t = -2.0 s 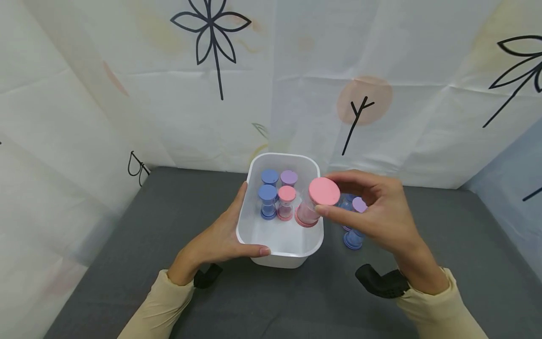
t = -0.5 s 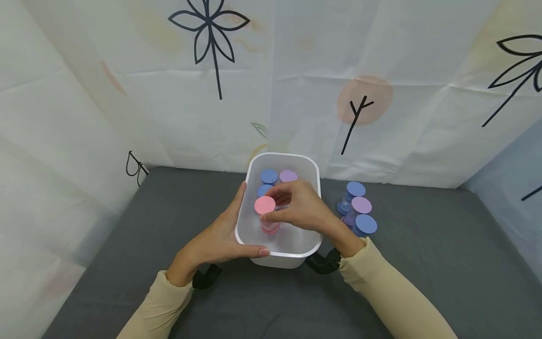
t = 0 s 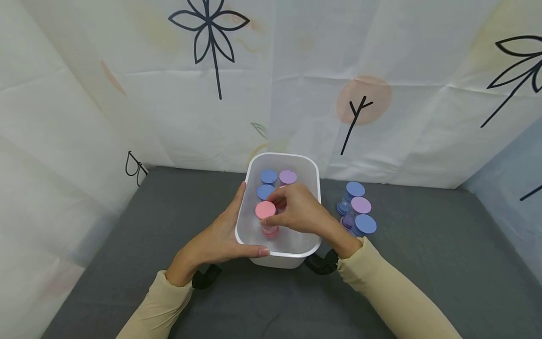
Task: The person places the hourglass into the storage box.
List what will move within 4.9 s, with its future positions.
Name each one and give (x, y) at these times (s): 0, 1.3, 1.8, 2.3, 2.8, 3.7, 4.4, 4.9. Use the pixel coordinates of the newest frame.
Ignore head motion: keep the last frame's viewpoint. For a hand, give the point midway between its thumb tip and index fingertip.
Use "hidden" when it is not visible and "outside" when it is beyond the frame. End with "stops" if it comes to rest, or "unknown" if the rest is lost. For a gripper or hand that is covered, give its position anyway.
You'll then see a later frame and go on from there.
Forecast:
right hand: (262, 216) (263, 222) (265, 222) (265, 221) (267, 221) (268, 213) (278, 205) (318, 206)

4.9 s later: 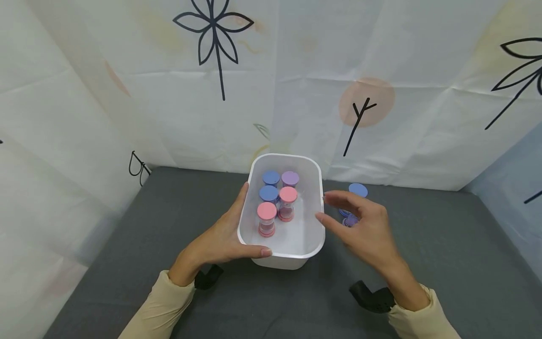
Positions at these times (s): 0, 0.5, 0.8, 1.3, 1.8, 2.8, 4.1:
blue hourglass: (363, 233) (363, 233) (363, 233) (363, 233) (363, 233) (362, 236) (374, 231)
right hand: (321, 207) (361, 207) (380, 205) (381, 215) (375, 225) (368, 230) (382, 223)

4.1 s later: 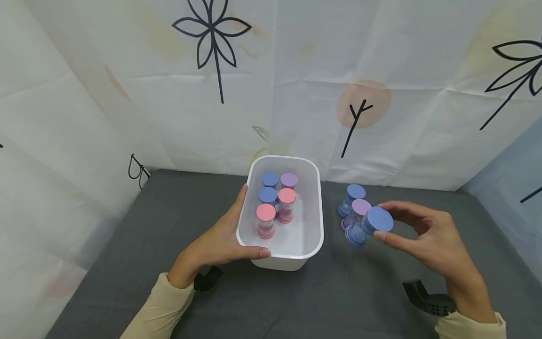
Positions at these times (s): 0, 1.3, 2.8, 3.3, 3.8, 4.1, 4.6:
blue hourglass: (368, 227) (352, 203) (288, 212) (288, 215) (287, 217) stops
right hand: (380, 223) (363, 196) (285, 206) (283, 209) (282, 213) (282, 216) (283, 219)

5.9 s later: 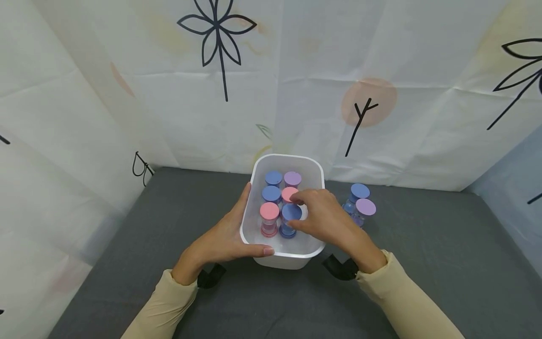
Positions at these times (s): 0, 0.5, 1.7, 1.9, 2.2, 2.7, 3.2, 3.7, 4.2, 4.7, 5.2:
purple hourglass: (361, 213) (361, 213) (361, 213) (361, 213) (361, 213) (363, 216) (363, 216) (364, 217) (368, 214) (372, 212) (376, 212)
right hand: (288, 215) (306, 210) (383, 199) (379, 201) (370, 204) (364, 208) (363, 208) (364, 210) (368, 207) (376, 207) (383, 209)

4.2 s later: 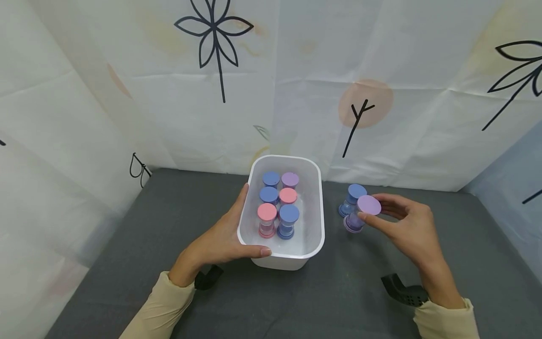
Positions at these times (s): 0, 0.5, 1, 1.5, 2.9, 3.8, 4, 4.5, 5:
purple hourglass: (362, 214) (364, 212) (368, 213) (362, 210) (288, 209) (269, 226) (267, 227) (265, 230) (263, 233)
right hand: (365, 207) (372, 208) (379, 209) (376, 207) (291, 204) (264, 221) (260, 222) (258, 225) (257, 233)

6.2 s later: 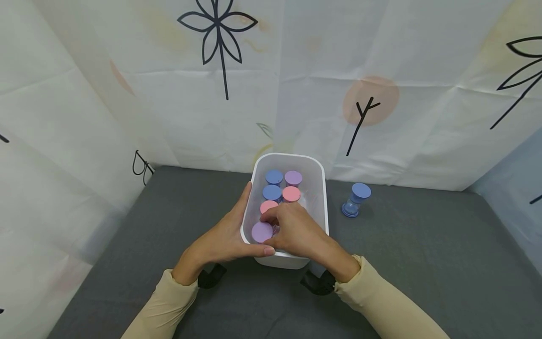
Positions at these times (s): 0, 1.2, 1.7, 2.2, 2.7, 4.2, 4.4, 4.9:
right hand: (261, 236) (269, 224) (295, 220) (321, 212) (361, 189) stops

